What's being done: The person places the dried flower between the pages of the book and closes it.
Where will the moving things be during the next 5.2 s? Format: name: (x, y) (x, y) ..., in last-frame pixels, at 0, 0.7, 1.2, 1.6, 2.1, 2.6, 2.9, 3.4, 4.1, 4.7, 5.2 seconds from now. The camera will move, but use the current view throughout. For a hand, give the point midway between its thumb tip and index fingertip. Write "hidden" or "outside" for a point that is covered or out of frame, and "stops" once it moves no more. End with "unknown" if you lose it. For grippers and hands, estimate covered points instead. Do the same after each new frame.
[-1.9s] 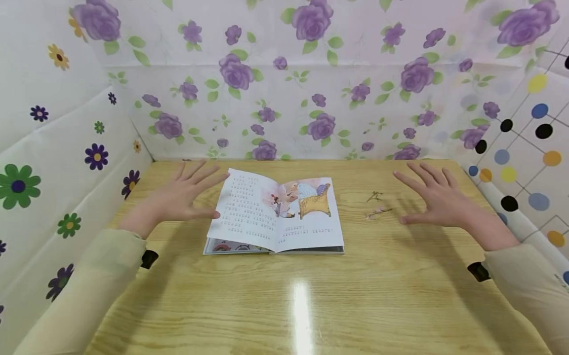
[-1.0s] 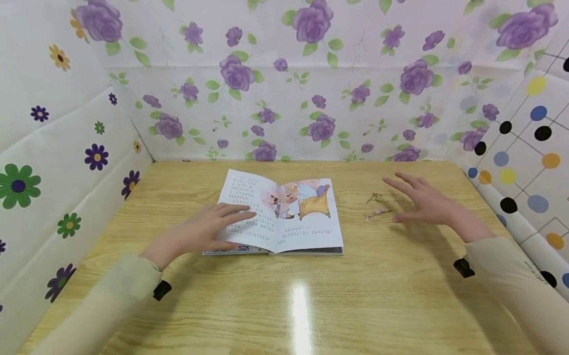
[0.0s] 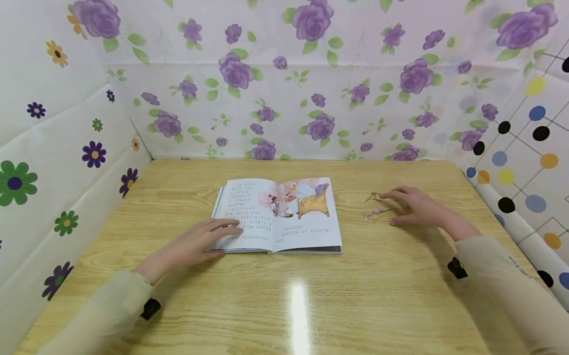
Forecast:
pink dried flower: (376, 211) (376, 211) (376, 211) (376, 212) (377, 213) (381, 200) (372, 190) (345, 180) (312, 190) (298, 203) (291, 211)
left hand: (232, 241) (226, 240) (225, 241) stops
right hand: (379, 208) (380, 209) (383, 208) (383, 208) (383, 209) (388, 200) (379, 188) (353, 178) (321, 183) (306, 195) (299, 204)

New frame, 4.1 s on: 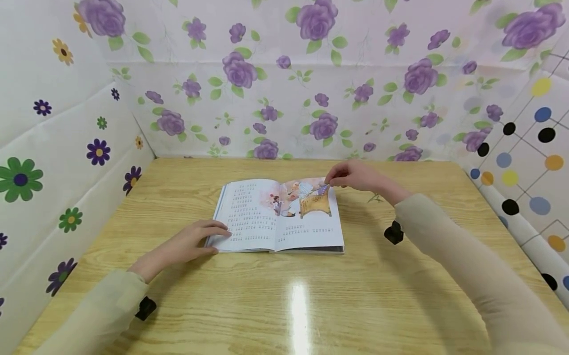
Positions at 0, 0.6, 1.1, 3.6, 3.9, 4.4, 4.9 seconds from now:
pink dried flower: (315, 190) (300, 203) (293, 211) stops
right hand: (324, 183) (308, 195) (301, 203) (306, 187) (313, 182) (320, 185) (322, 188)

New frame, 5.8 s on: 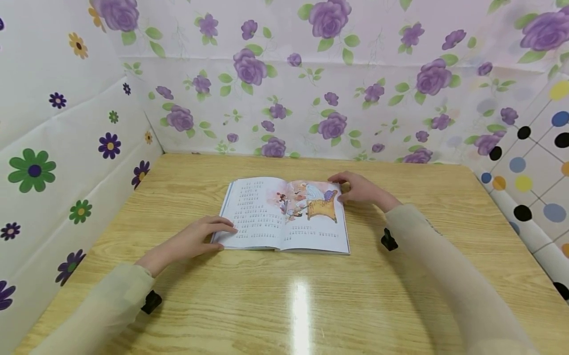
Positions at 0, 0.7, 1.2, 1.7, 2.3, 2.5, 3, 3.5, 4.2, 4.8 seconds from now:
right hand: (329, 189) (330, 189) (330, 179) (329, 169) (319, 159) (310, 154) (280, 147) (254, 151) (238, 163) (235, 172)

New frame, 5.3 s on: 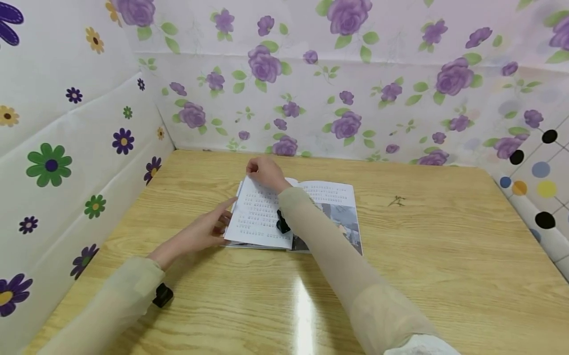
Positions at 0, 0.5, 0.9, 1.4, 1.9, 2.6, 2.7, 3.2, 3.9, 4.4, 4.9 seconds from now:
left hand: (232, 221) (237, 234) (237, 232) stops
right hand: (247, 175) (248, 179) (248, 180) (248, 182) (249, 179) (295, 163) (302, 165) (335, 181) (368, 193) (384, 198) (386, 200)

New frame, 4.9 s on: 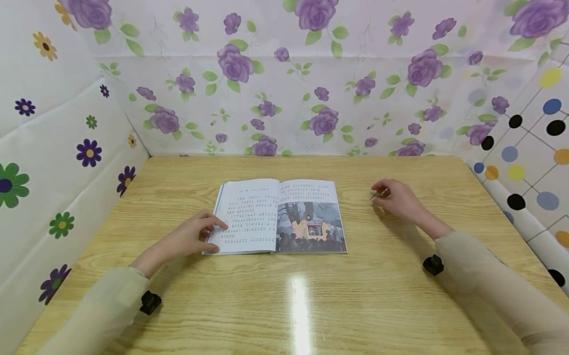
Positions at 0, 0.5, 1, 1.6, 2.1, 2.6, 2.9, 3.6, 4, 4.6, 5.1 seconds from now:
green dried flower sprig: (373, 195) (373, 195) (370, 196) (368, 193) (364, 195) (364, 195) (365, 195) (362, 195) (361, 195) stops

